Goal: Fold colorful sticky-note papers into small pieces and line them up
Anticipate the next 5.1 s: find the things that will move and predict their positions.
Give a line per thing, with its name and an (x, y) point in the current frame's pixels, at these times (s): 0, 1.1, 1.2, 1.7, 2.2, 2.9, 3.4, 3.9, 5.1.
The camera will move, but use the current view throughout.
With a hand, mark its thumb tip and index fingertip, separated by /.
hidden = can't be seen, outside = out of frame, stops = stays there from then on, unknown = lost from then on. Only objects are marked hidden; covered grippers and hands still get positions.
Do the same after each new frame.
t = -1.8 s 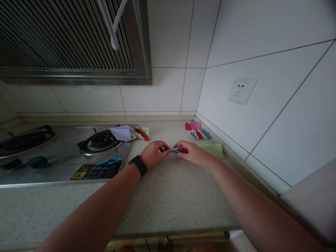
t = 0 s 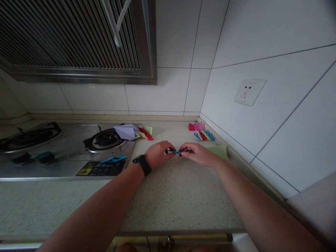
left hand: (174, 154)/(175, 152) (172, 153)/(175, 152) (171, 153)/(175, 153) (173, 152)/(176, 152) (175, 151)/(176, 142) (177, 152)/(177, 154) stops

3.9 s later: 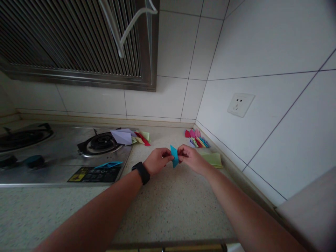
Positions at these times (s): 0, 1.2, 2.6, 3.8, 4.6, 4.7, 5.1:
blue folded paper: (175, 156) (175, 159) (175, 159) (175, 151) stops
left hand: (174, 157)/(174, 158) (174, 160)/(173, 161) (175, 158)/(174, 161) (166, 150)/(168, 148) (168, 148)/(168, 146) (168, 148)/(168, 147) (166, 146)/(166, 149)
right hand: (177, 158)/(179, 155) (177, 163)/(179, 161) (178, 157)/(178, 157) (186, 154)/(184, 153) stops

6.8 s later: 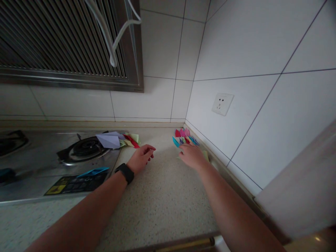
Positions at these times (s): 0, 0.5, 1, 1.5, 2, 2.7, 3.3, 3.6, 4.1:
left hand: (154, 151)/(155, 150) (157, 155)/(158, 155) (158, 155)/(159, 156) (158, 156)/(159, 157) (158, 156)/(159, 157) (158, 156)/(159, 157) (151, 154)/(153, 156) (113, 151)/(116, 151) (87, 173)/(90, 171)
right hand: (181, 152)/(179, 148) (177, 149)/(181, 150) (173, 149)/(181, 151) (173, 149)/(181, 150) (174, 149)/(181, 149) (161, 171)/(167, 174) stops

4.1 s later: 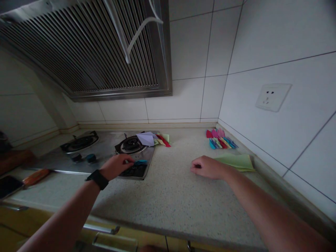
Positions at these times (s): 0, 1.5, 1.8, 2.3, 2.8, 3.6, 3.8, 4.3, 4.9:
blue folded paper: (139, 162) (190, 155) (191, 156) (191, 164) (192, 169) (192, 169) (192, 169) (191, 170) (190, 161)
left hand: (133, 164)/(134, 163) (184, 155)/(187, 155) (187, 157)/(189, 156) (188, 161)/(190, 162) (189, 165)/(190, 166) (187, 165)/(188, 168) (187, 166)/(187, 169) (186, 167)/(190, 168) (186, 161)/(186, 161)
right hand: (193, 170)/(197, 174) (194, 157)/(192, 155) (193, 157)/(192, 157) (192, 161)/(192, 163) (193, 166)/(192, 167) (196, 168)/(196, 170) (196, 168)/(197, 171) (198, 169)/(193, 170) (195, 162)/(195, 162)

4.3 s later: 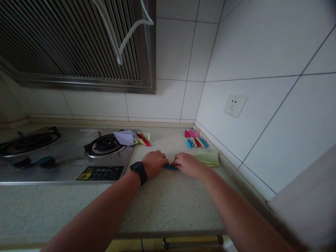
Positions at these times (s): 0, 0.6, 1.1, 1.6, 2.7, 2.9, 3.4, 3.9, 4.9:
blue folded paper: (170, 167) (170, 159) (169, 162) (170, 161) (168, 161) (168, 161) (168, 161) (167, 159) (170, 161)
left hand: (165, 164)/(168, 166) (166, 159)/(165, 159) (166, 162)/(166, 162) (165, 160)/(166, 162) (166, 160)/(166, 162) (166, 161)/(166, 162) (165, 157)/(165, 153) (165, 160)/(165, 159) (168, 161)/(168, 161)
right hand: (176, 166)/(172, 167) (174, 160)/(174, 159) (172, 164)/(172, 162) (170, 163)/(171, 162) (170, 162)/(169, 162) (169, 162)/(170, 162) (172, 159)/(169, 156) (172, 160)/(171, 158) (172, 160)/(172, 162)

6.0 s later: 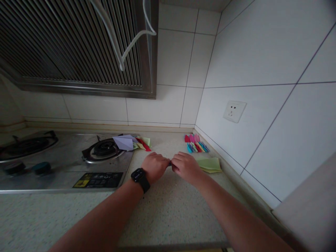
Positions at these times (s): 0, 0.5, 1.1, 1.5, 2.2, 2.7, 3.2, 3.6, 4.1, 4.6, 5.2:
blue folded paper: (171, 164) (172, 158) (173, 160) (171, 162) (173, 158) (171, 156) (171, 159) (170, 161) (170, 162) (172, 157) (173, 160)
left hand: (169, 164)/(167, 167) (169, 160)/(170, 159) (169, 160)/(170, 159) (168, 160)/(168, 160) (168, 158)/(169, 159) (167, 156)/(168, 156) (167, 160)/(169, 161) (167, 161)/(168, 162) (167, 162)/(167, 163) (171, 159)/(172, 159) (171, 161)/(173, 162)
right hand: (174, 165)/(174, 167) (176, 159)/(174, 159) (176, 161)/(174, 162) (174, 162)/(172, 163) (175, 160)/(172, 160) (176, 157)/(175, 156) (175, 160)/(174, 160) (173, 162)/(173, 162) (172, 163)/(173, 166) (176, 158)/(176, 159) (174, 160)/(175, 161)

